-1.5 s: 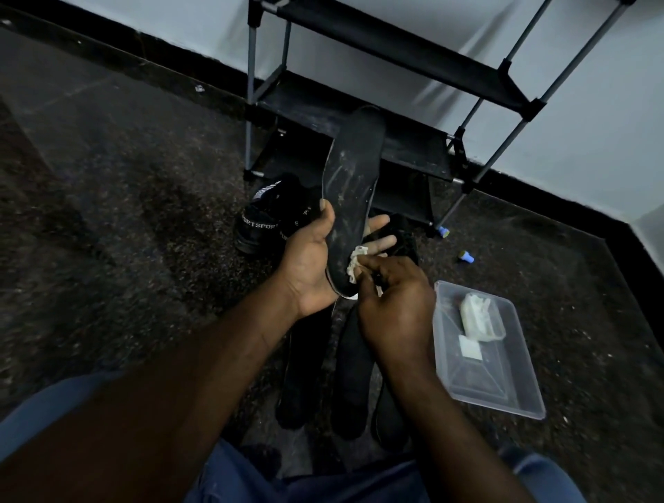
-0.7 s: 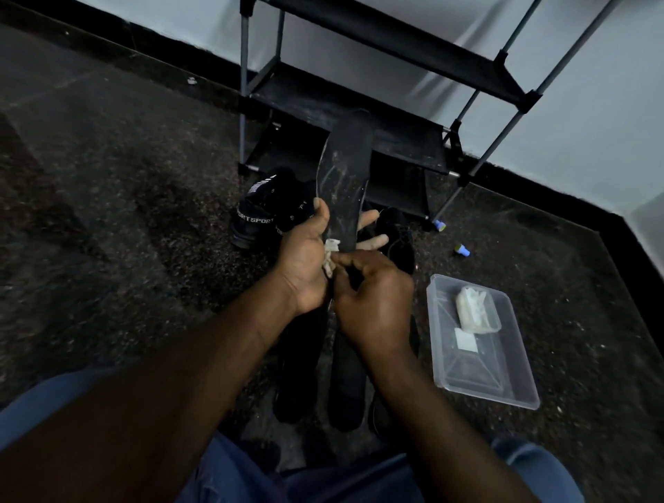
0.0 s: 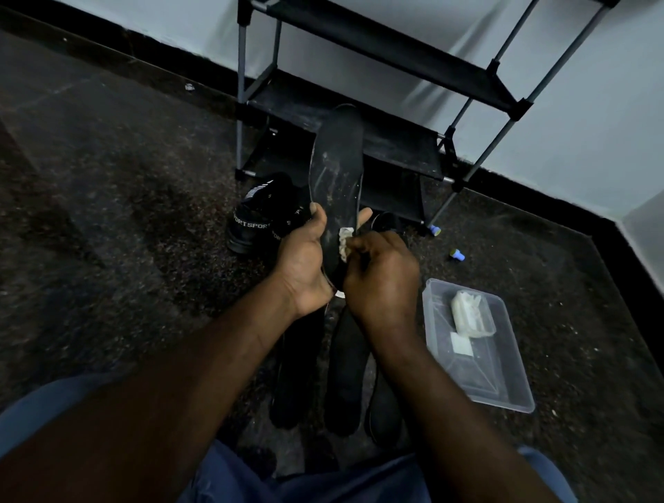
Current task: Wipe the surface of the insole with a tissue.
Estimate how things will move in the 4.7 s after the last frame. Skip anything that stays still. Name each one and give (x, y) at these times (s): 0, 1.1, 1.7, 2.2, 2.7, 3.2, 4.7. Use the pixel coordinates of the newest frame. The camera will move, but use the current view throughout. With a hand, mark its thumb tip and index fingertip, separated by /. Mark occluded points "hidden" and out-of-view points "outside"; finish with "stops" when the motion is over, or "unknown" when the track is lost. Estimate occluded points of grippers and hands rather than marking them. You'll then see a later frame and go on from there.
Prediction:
black insole: (336, 199) (336, 197) (343, 201) (349, 210) (350, 218) (357, 247) (309, 274)
crumpled white tissue: (345, 242) (355, 248) (343, 248) (339, 248) (368, 240) (375, 254) (305, 233)
left hand: (315, 205)/(364, 219) (310, 200)/(357, 209) (319, 204)/(360, 219) (323, 211)/(370, 234) (334, 219)/(367, 238) (325, 204)/(381, 241) (302, 201)/(338, 215)
right hand: (358, 255)/(349, 245) (367, 263)/(357, 252) (354, 263)/(347, 241) (353, 263)/(343, 244) (376, 248)/(371, 240) (374, 258)/(368, 249) (308, 240)/(297, 232)

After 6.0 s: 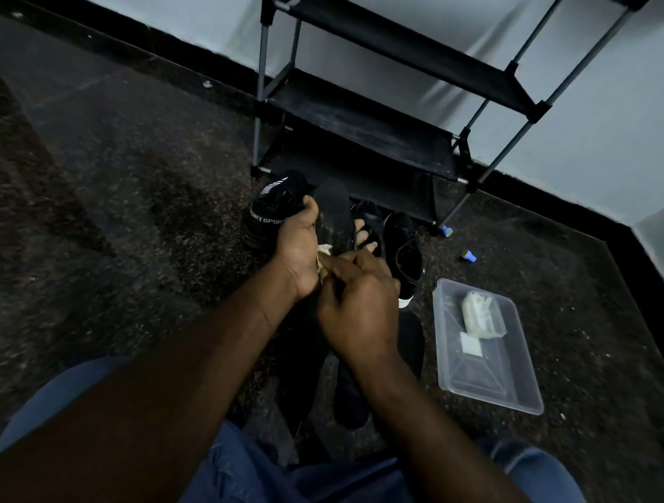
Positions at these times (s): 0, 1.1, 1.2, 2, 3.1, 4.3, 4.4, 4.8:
black insole: (336, 241) (349, 280) (349, 268) (356, 276) (364, 277) (361, 275) (347, 276) (345, 277)
crumpled white tissue: (323, 256) (341, 210) (349, 206) (360, 219) (389, 189) (376, 219) (353, 222) (354, 220)
left hand: (310, 193)/(358, 223) (330, 190)/(371, 215) (338, 188)/(373, 214) (344, 198)/(376, 221) (358, 207)/(377, 214) (349, 198)/(382, 220) (343, 199)/(377, 220) (343, 200)/(380, 224)
right hand: (328, 277)/(315, 256) (341, 207)/(339, 199) (349, 204)/(349, 197) (366, 228)/(362, 221) (393, 196)/(393, 190) (375, 230)/(369, 223) (352, 244)/(347, 234) (348, 240)/(343, 230)

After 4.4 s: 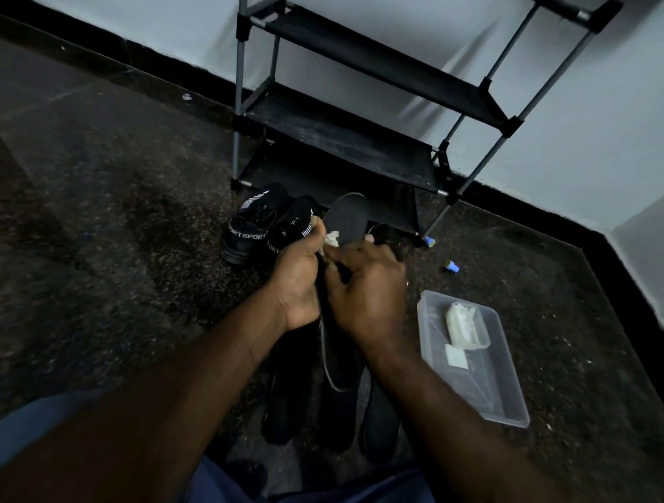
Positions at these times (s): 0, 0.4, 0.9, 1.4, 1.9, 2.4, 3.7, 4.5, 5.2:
black insole: (327, 295) (325, 295) (332, 294) (326, 288) (321, 300) (322, 298) (328, 300) (332, 302) (346, 305)
crumpled white tissue: (331, 240) (332, 237) (342, 228) (328, 250) (321, 262) (323, 245) (349, 229) (346, 223) (369, 214)
left hand: (320, 216)/(357, 236) (321, 217)/(359, 240) (321, 217)/(356, 236) (309, 212)/(350, 235) (317, 221)/(350, 243) (316, 217)/(343, 240) (331, 232)/(347, 239) (336, 233)/(352, 230) (348, 238)/(356, 223)
right hand: (330, 262)/(326, 252) (326, 258)/(322, 248) (347, 245)/(344, 237) (339, 271)/(332, 260) (328, 284)/(318, 272) (330, 267)/(317, 254) (357, 250)/(348, 236) (344, 236)/(342, 226) (371, 216)/(370, 211)

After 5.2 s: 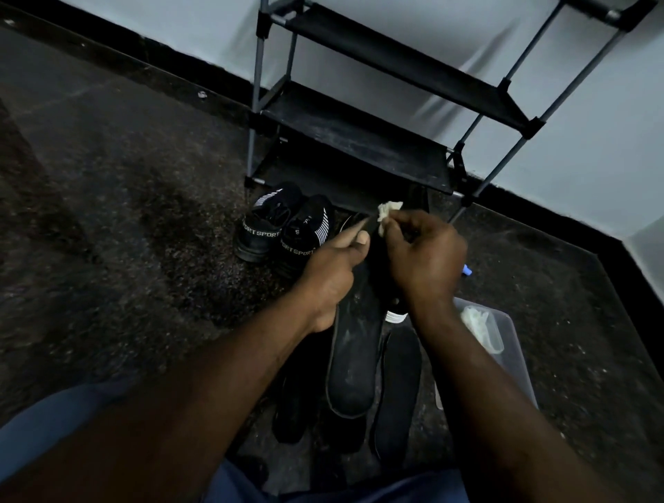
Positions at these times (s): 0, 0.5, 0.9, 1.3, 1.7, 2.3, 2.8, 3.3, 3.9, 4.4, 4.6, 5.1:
black insole: (362, 305) (354, 302) (351, 297) (336, 299) (342, 294) (335, 287) (336, 273) (353, 243) (342, 243) (349, 259) (359, 256) (350, 241)
crumpled white tissue: (388, 214) (379, 232) (375, 230) (340, 254) (356, 228) (351, 269) (348, 285) (377, 252) (336, 291) (355, 245) (371, 219) (337, 266)
left hand: (366, 238)/(374, 223) (353, 232)/(359, 220) (345, 232)/(342, 222) (339, 228)/(348, 228) (343, 227)/(358, 223) (333, 217)/(340, 221) (324, 209)/(347, 214) (345, 212)/(384, 228) (320, 214)/(362, 225) (338, 222)/(378, 243) (348, 230)/(380, 241) (328, 216)/(367, 230)
right hand: (390, 216)/(389, 211) (385, 244)/(381, 239) (377, 245)/(375, 242) (347, 277)/(343, 270) (357, 253)/(350, 239) (367, 285)/(353, 271) (355, 301)/(350, 290) (387, 265)/(384, 258) (341, 310)/(332, 293) (364, 260)/(355, 248) (385, 235)/(373, 220) (338, 289)/(327, 268)

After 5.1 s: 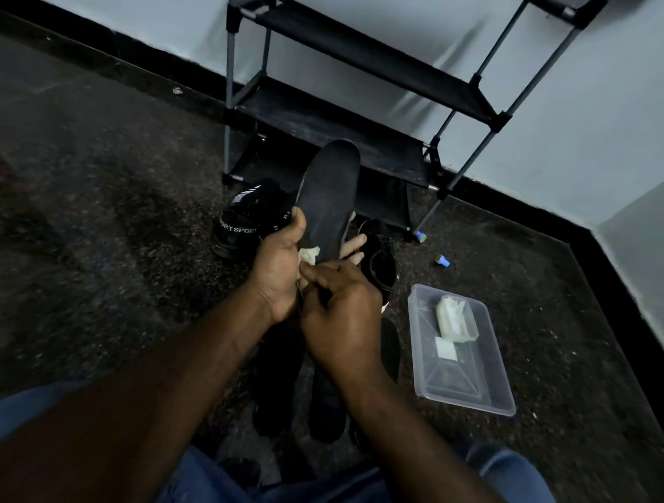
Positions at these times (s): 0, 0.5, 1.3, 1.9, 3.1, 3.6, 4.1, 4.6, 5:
black insole: (323, 233) (331, 247) (328, 245) (322, 264) (319, 257) (323, 252) (323, 253) (316, 251) (310, 250)
crumpled white tissue: (308, 257) (343, 211) (358, 240) (328, 238) (303, 249) (333, 230) (335, 227) (323, 223) (305, 208)
left hand: (299, 209)/(340, 223) (317, 218)/(356, 232) (313, 218)/(342, 229) (324, 212)/(352, 237) (287, 205)/(341, 228) (292, 197)/(347, 210) (293, 200)/(347, 214) (292, 198)/(344, 216) (292, 198)/(337, 211)
right hand: (309, 280)/(298, 260) (350, 221)/(343, 212) (367, 248)/(360, 238) (333, 252)/(324, 233) (307, 265)/(299, 253) (340, 242)/(337, 233) (344, 238)/(341, 230) (327, 232)/(323, 223) (305, 229)/(299, 221)

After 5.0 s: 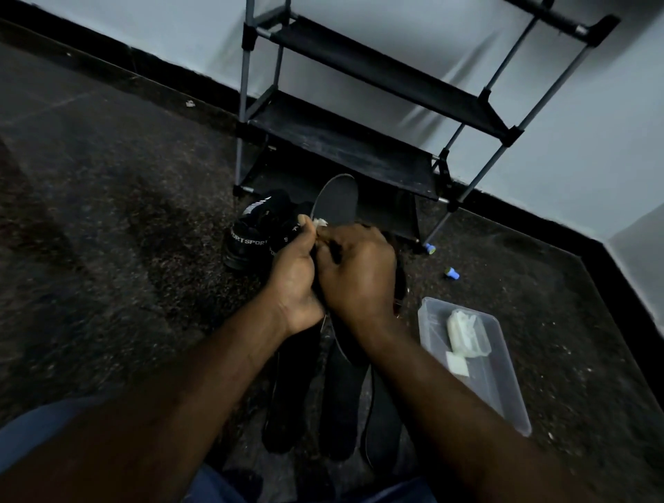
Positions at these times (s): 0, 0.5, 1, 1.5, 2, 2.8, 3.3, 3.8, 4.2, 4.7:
black insole: (324, 265) (336, 278) (345, 279) (328, 260) (353, 236) (337, 229) (333, 226) (327, 219) (323, 217) (306, 204)
crumpled white tissue: (320, 224) (348, 214) (365, 223) (338, 280) (349, 261) (323, 268) (334, 252) (336, 236) (343, 225) (319, 233)
left hand: (307, 214)/(351, 226) (316, 219)/(357, 232) (322, 219)/(356, 235) (293, 213)/(346, 228) (325, 221)/(380, 254) (312, 226)/(363, 241) (309, 228)/(350, 242) (311, 227)/(337, 237) (315, 229)/(338, 232) (300, 217)/(332, 227)
right hand: (320, 244)/(314, 236) (346, 228)/(345, 219) (366, 234)/(364, 228) (341, 287)/(344, 278) (353, 265)/(356, 256) (330, 286)/(320, 274) (336, 269)/(331, 259) (340, 252)/(334, 243) (350, 232)/(345, 229) (328, 245)/(323, 238)

